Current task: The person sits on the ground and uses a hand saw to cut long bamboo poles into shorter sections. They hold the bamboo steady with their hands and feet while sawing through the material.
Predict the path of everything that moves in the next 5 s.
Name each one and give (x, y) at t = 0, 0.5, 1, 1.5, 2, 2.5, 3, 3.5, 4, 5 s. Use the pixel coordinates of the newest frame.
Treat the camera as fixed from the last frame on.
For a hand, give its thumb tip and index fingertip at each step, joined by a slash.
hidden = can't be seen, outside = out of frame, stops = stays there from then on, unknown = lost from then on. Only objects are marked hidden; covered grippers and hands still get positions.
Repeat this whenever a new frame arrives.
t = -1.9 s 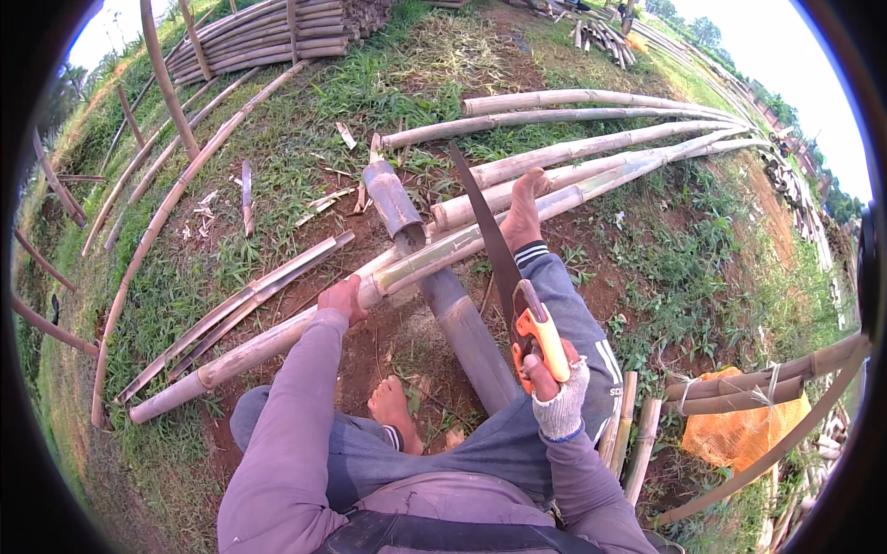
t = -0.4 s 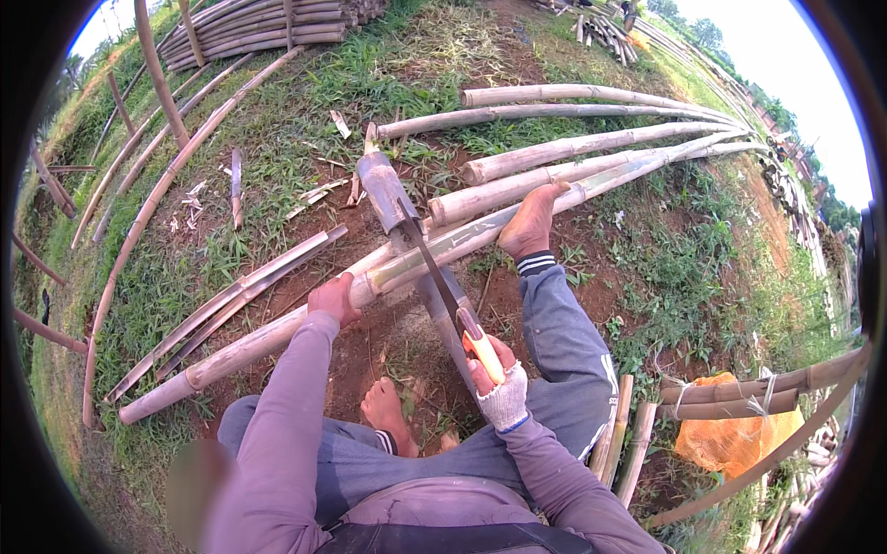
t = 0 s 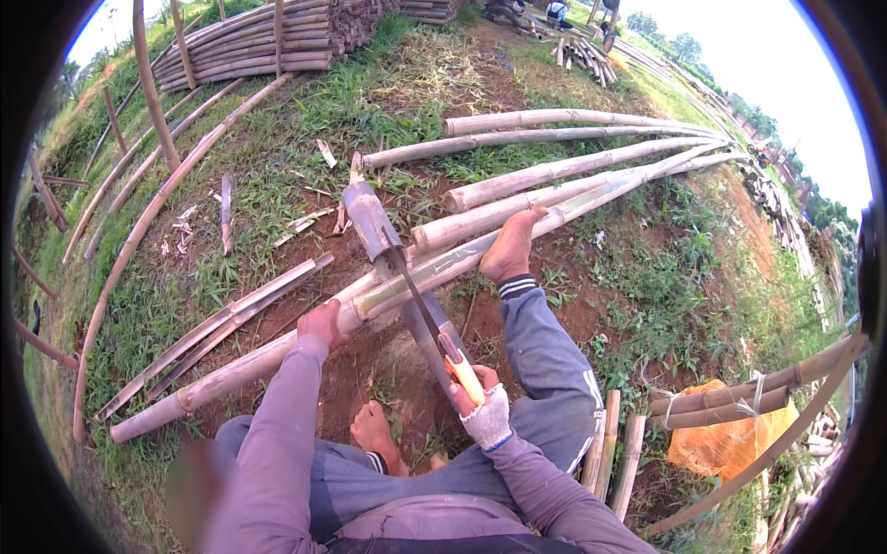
hand saw with orange handle: (437, 334) (437, 328) (423, 333) (418, 327) (396, 292) (399, 300) (416, 326) (435, 355) (399, 299) (450, 360)
right hand: (453, 386)/(469, 368) (454, 388)/(471, 360) (447, 381)/(460, 353) (443, 375)/(457, 346) (421, 338)/(433, 317) (430, 351)/(442, 327) (447, 373)/(457, 348) (463, 400)/(470, 374) (410, 335)/(424, 313) (492, 417)/(505, 401)

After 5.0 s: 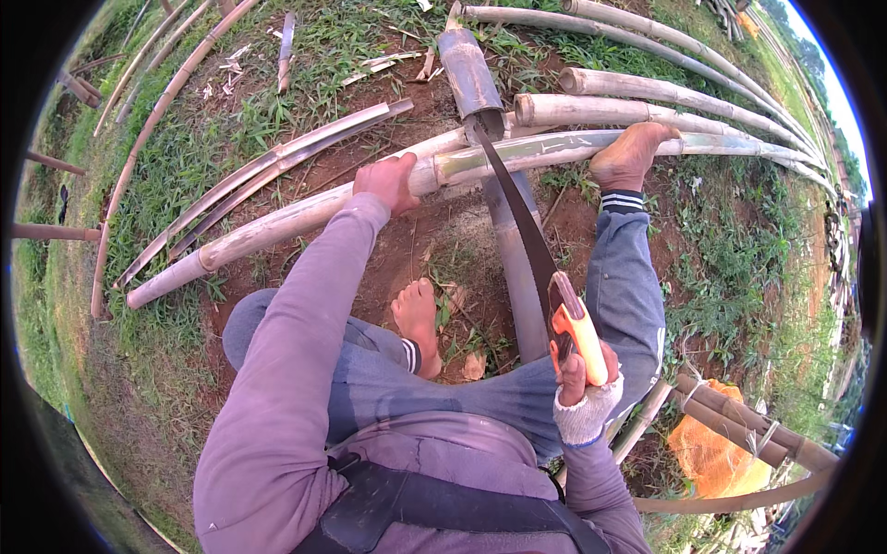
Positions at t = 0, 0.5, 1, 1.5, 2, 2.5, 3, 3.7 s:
hand saw with orange handle: (542, 265) (517, 205) (515, 215) (526, 257) (531, 267) (504, 180) stops
right hand: (567, 350)/(584, 334) (537, 279)/(553, 266) (539, 283)/(551, 271) (545, 326)/(556, 316) (548, 337)/(556, 328) (504, 241)/(520, 237) (499, 246)/(517, 238) (498, 248)/(517, 237)

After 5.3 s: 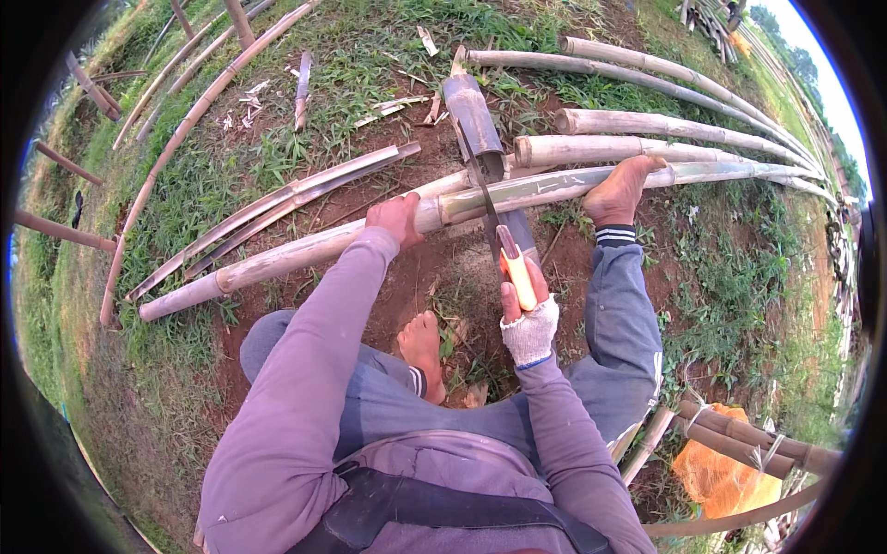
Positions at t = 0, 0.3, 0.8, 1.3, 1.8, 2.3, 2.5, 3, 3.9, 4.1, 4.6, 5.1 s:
hand saw with orange handle: (496, 226) (528, 284) (518, 273) (514, 250) (497, 208) (485, 207) (465, 219) stops
left hand: (416, 237)/(409, 207) (416, 238)/(407, 210) (418, 234)/(409, 207) (419, 232)/(410, 203) (420, 233)/(410, 205) (408, 230)/(399, 200) (394, 240)/(384, 210) stops
right hand: (505, 283)/(527, 257) (550, 356)/(565, 328) (532, 334)/(551, 308) (529, 304)/(548, 278) (512, 260)/(527, 238) (486, 258)/(507, 235) (466, 269)/(491, 242) (498, 259)/(524, 234) (600, 248)/(623, 261) (599, 249)/(623, 257) stops

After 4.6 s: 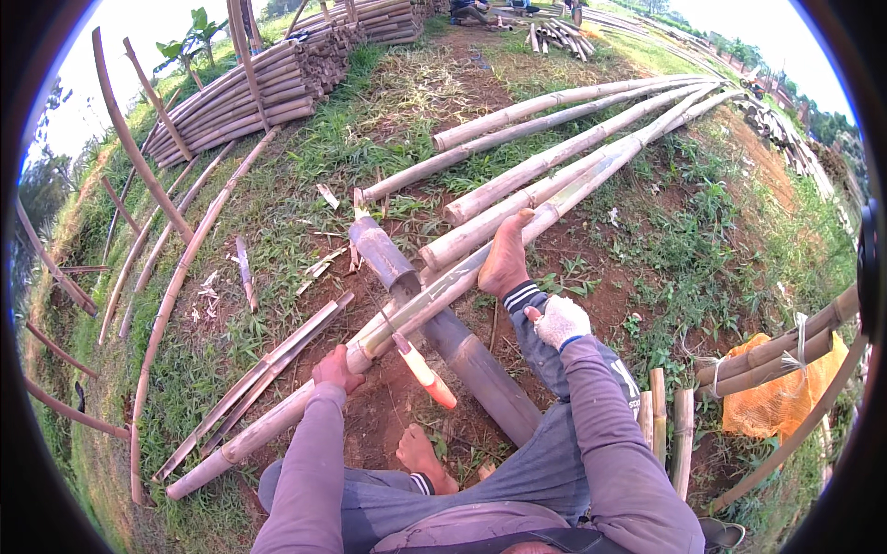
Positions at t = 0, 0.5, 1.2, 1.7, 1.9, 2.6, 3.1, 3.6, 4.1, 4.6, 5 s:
right hand: (527, 311)/(551, 308) (529, 309)/(553, 306) (528, 311)/(552, 306) (530, 310)/(551, 310) (529, 311)/(552, 309) (529, 310)/(552, 305) (536, 296)/(562, 275) (532, 303)/(557, 281) (533, 306)/(553, 285) (530, 307)/(549, 281) (483, 337)/(481, 298)

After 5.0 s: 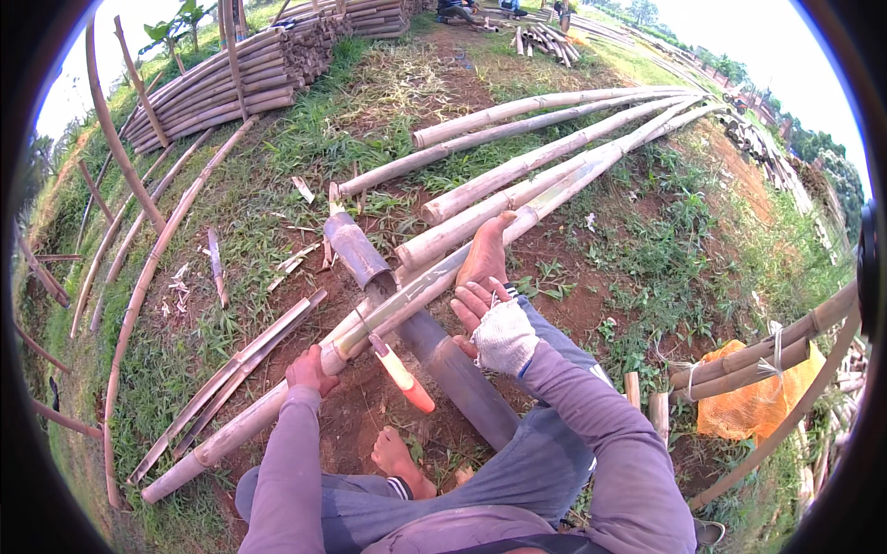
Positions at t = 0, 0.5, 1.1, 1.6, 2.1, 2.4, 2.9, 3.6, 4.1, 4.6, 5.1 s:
right hand: (462, 339)/(461, 300) (525, 300)/(543, 296) (524, 303)/(545, 282) (511, 299)/(536, 272) (506, 318)/(529, 302) (505, 320)/(528, 299) (505, 320)/(529, 299) (619, 274)/(601, 270) (609, 273)/(592, 273) (607, 272)/(598, 271) (516, 305)/(530, 295)

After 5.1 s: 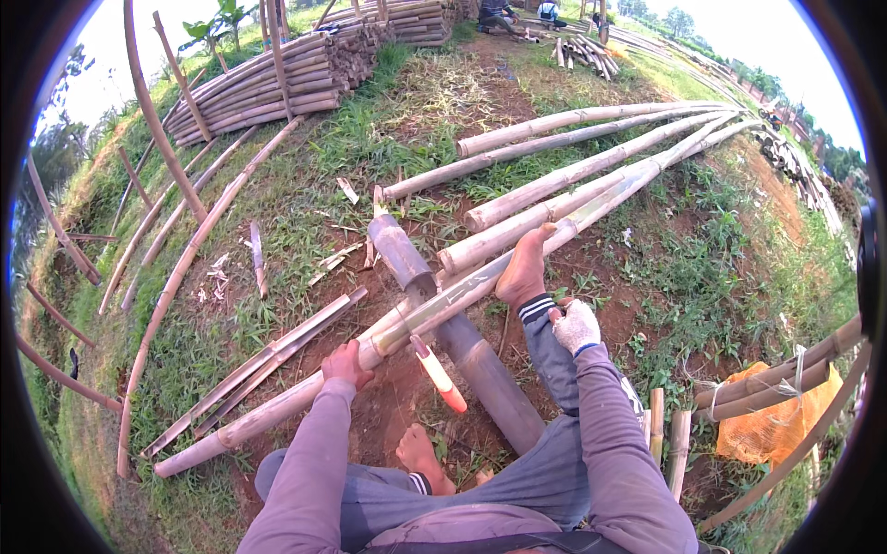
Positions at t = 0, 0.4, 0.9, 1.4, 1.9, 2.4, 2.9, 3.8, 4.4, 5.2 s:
right hand: (550, 313)/(564, 303) (593, 284)/(598, 285) (637, 265)/(638, 263) (546, 324)/(567, 304) (540, 337)/(568, 307) (539, 338)/(566, 309) (536, 336)/(566, 306) (637, 283)/(664, 303) (634, 288)/(661, 300) (439, 413)/(457, 377)

